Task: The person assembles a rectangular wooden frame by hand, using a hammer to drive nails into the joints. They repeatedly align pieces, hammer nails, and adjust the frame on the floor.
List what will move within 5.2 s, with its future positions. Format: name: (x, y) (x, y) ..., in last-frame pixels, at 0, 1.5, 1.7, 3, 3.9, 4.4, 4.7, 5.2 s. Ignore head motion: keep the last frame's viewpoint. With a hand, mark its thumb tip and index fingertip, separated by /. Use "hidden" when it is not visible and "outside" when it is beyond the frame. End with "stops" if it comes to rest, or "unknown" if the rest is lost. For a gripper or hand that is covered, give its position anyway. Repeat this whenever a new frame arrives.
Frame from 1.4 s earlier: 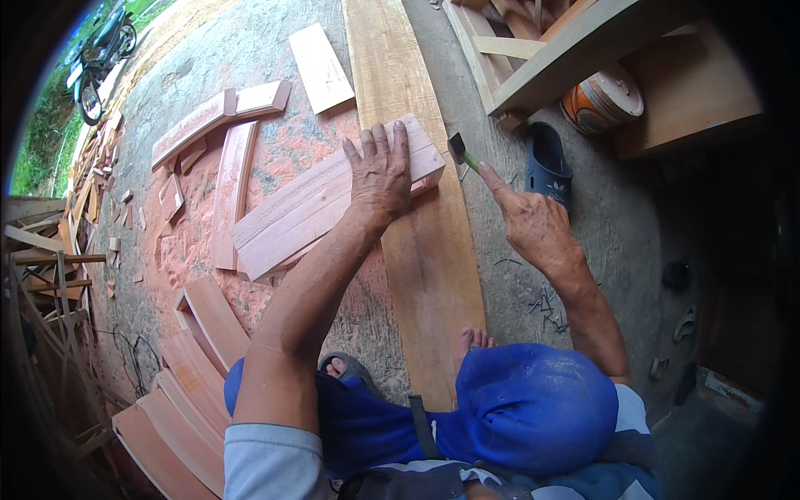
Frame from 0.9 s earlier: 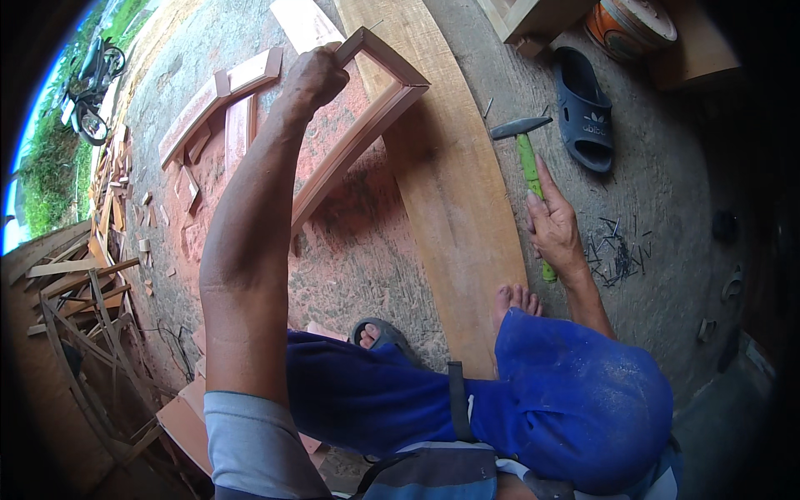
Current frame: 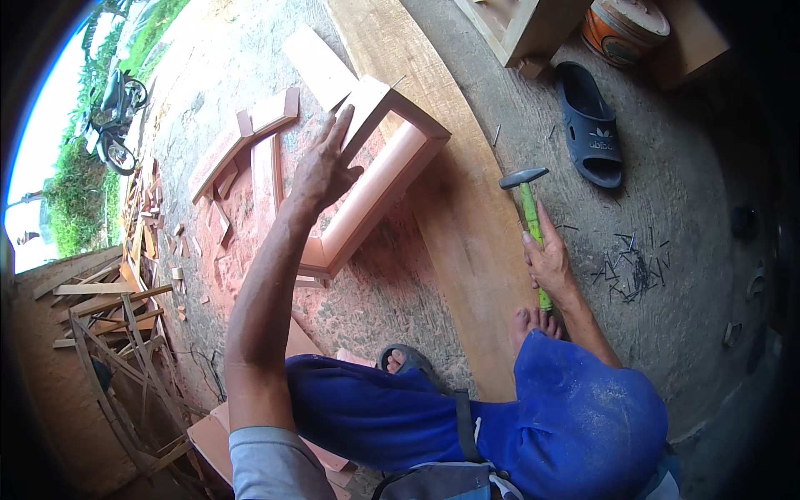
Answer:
rectangular pink wooden frame: (358, 181) (468, 252) (471, 254) (478, 256) (486, 257) (474, 259) (461, 255) (430, 248)
green-handled hammer: (532, 219) (439, 80) (406, 46) outside (399, 18) (488, 93) (519, 174) (546, 207)
left hand: (352, 164)/(346, 108) (427, 196)/(409, 172) (428, 199)/(406, 174) (436, 207)/(412, 185) (441, 209)/(422, 186) (436, 205)/(418, 182) (425, 200)/(414, 182) (403, 192)/(395, 186)
right hand: (526, 236)/(538, 202) (474, 90)/(459, 87) (444, 58)/(435, 59) (446, 30)/(445, 29) (438, 109)/(427, 105) (511, 115)/(505, 98) (526, 198)/(530, 175) (576, 245)/(575, 236)

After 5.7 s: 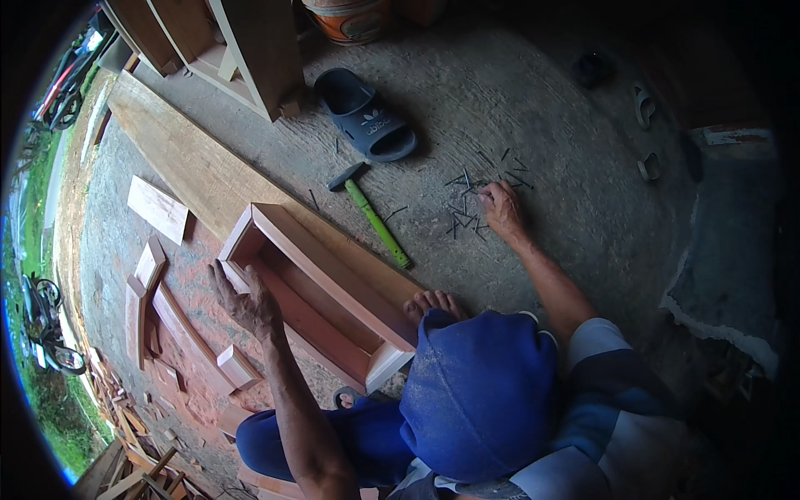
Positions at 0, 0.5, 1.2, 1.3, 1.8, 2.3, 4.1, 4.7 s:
rectangular pink wooden frame: (318, 297) (311, 294) (311, 294) (311, 294) (311, 294) (311, 294) (334, 310) (317, 300)
small steel nail: (479, 192) (417, 249) (380, 249) (381, 250) (393, 246) (330, 237) hidden hidden
small steel nail: hidden hidden (496, 189) (498, 188) (479, 196) (362, 222) hidden hidden
left hand: (247, 268)/(214, 261) (400, 266)/(408, 239) (371, 254)/(373, 245) (374, 254)/(376, 247) (387, 246)/(392, 245) (328, 245)/(326, 243) (223, 292)/(226, 285) (278, 295)/(284, 284)
right hand: (483, 197)/(484, 191) (425, 250)/(428, 251) (501, 193)/(503, 186) (501, 191)/(505, 186) (476, 204)/(476, 201) (357, 237)/(355, 225) (347, 253)/(349, 256) (315, 262)/(305, 225)

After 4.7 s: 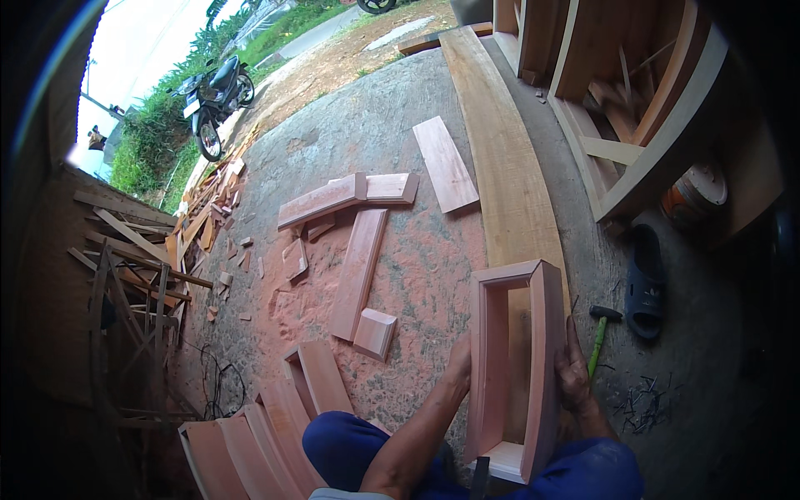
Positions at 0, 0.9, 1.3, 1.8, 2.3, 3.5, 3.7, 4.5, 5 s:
rectangular pink wooden frame: (515, 369) (518, 351) (488, 348) (525, 369) (534, 376) (532, 374) (529, 379) (538, 385) (535, 389)
green-handled hammer: (599, 340) (599, 340) (599, 340) (599, 340) (599, 340) (585, 321) (581, 324) (576, 329) (566, 353)
left hand: (480, 331)/(489, 328) (472, 316)/(477, 303) (443, 322)/(448, 313) (479, 343)/(477, 335) (492, 291)/(495, 287) (490, 282)/(496, 282) (495, 288)/(500, 289) (517, 280)/(523, 285) (514, 280)/(521, 285)
right hand: (559, 351)/(566, 317) (530, 335)/(552, 297) (513, 342)/(552, 295) (549, 372)/(568, 329) (571, 339)/(588, 307) (570, 324)/(581, 329) (571, 325)/(578, 334) (586, 333)/(600, 319) (582, 345)/(593, 336)

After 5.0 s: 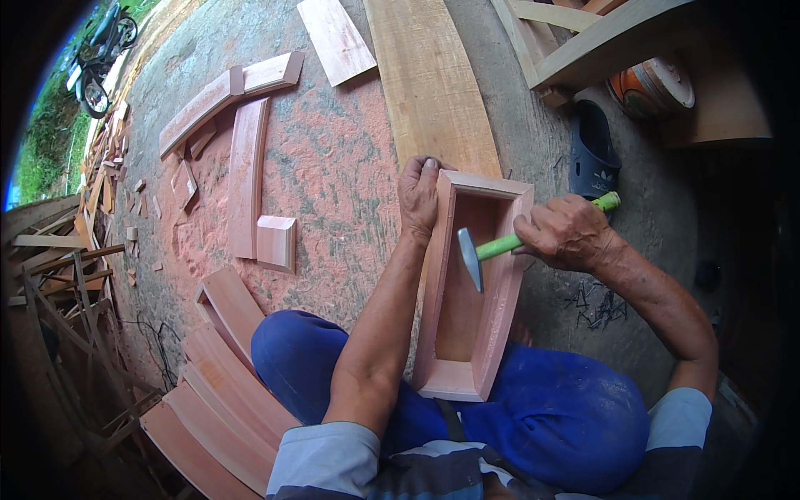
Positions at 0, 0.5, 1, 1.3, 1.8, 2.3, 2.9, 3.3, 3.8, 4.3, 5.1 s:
rectangular pink wooden frame: (470, 285) (472, 288) (472, 284) (471, 292) (472, 316) (465, 306) (464, 298) (466, 299) (466, 302) (464, 303) (467, 311)
green-handled hammer: (505, 245) (499, 256) (527, 149) (506, 133) (480, 187) (475, 175) (477, 169) (476, 164) (476, 145) (464, 171) (506, 166)
small steel nail: hidden hidden hidden hidden hidden (430, 204) (436, 216) (435, 218) stops
left hand: (429, 155)/(438, 161) (432, 161)/(441, 165) (432, 157)/(441, 164) (427, 177)/(437, 182) (435, 222)/(446, 226) (424, 207)/(430, 208) (432, 219)/(436, 232) (432, 221)/(436, 234) (436, 226)/(439, 234) (433, 229)/(436, 237) (467, 261)/(423, 227)
right hand: (524, 235)/(537, 224) (520, 252)/(498, 227) (530, 169)/(529, 141) (500, 154)/(500, 145) (490, 211)/(491, 192) (483, 210)/(484, 189) (483, 207)/(486, 188) (491, 205)/(487, 181) (505, 180)/(488, 163) (493, 196)/(476, 182) (510, 202)/(515, 172)

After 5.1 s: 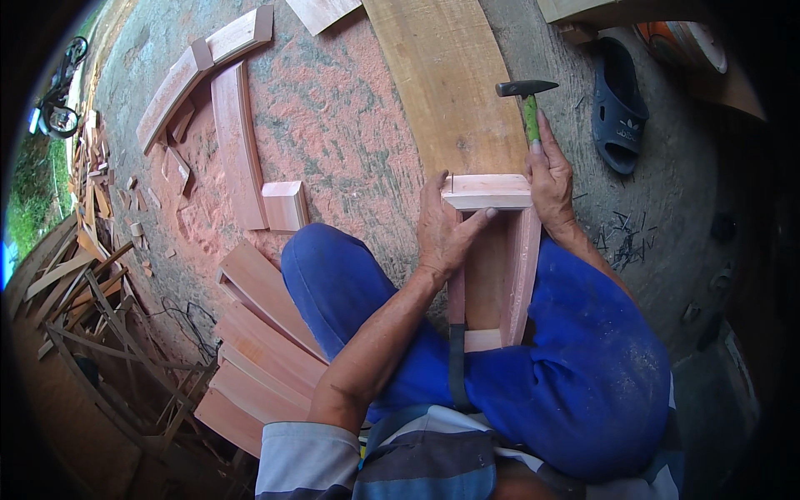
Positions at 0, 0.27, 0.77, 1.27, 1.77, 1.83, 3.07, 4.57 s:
rectangular pink wooden frame: (491, 262) (493, 263) (493, 264) (494, 264) (492, 262) (493, 264) (473, 264) (470, 260)
green-handled hammer: (531, 120) (533, 119) (504, 234) (495, 221) (482, 153) (481, 161) (439, 170) (470, 283)
left hand: (488, 211)/(440, 175) (492, 207)/(452, 182) (488, 210)/(453, 180) (488, 213)/(450, 179) (454, 196)/(449, 173) (453, 198)/(447, 173) (418, 204)/(423, 184) (419, 206)/(419, 186)
right hand: (532, 149)/(536, 116) (532, 147)/(536, 113) (536, 240)/(491, 232) (527, 232)/(486, 215) (510, 207)/(495, 175) (511, 207)/(497, 178) (480, 206)/(465, 186) (498, 282)/(456, 294)

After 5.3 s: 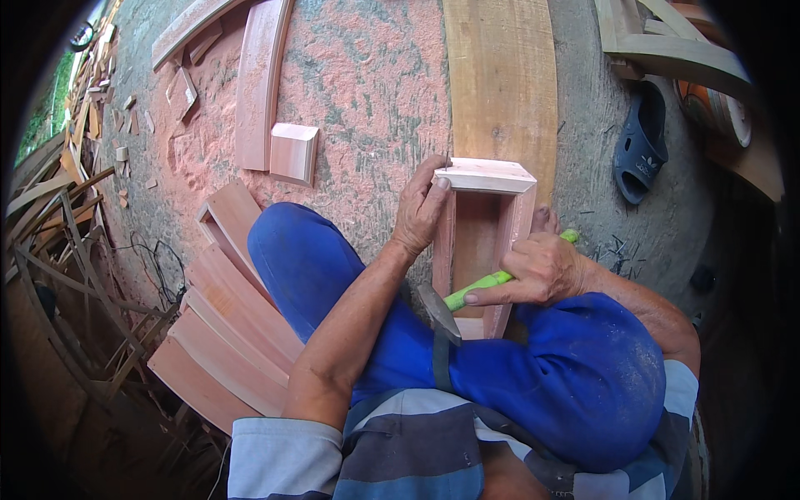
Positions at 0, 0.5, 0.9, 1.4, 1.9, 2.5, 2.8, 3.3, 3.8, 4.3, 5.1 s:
green-handled hammer: (478, 287) (483, 243) (486, 256) (494, 229) (480, 221) (526, 118) (524, 117) (503, 124) (517, 82) (613, 41) (517, 64)
left hand: (445, 181)/(447, 165) (449, 178)/(450, 162) (436, 166)/(452, 158) (435, 161)/(457, 161) (416, 152)/(445, 163) (480, 200)/(442, 157) (479, 192)/(442, 158) stops
right hand: (506, 283)/(462, 297) (513, 252)/(468, 247) (513, 256)/(470, 263) (526, 236)/(487, 219) (508, 235)/(463, 226) (539, 159)/(533, 115) (538, 144)/(530, 114) (533, 131)/(515, 101) (525, 127)/(506, 93) (557, 96)/(542, 67) (525, 111)/(510, 85)

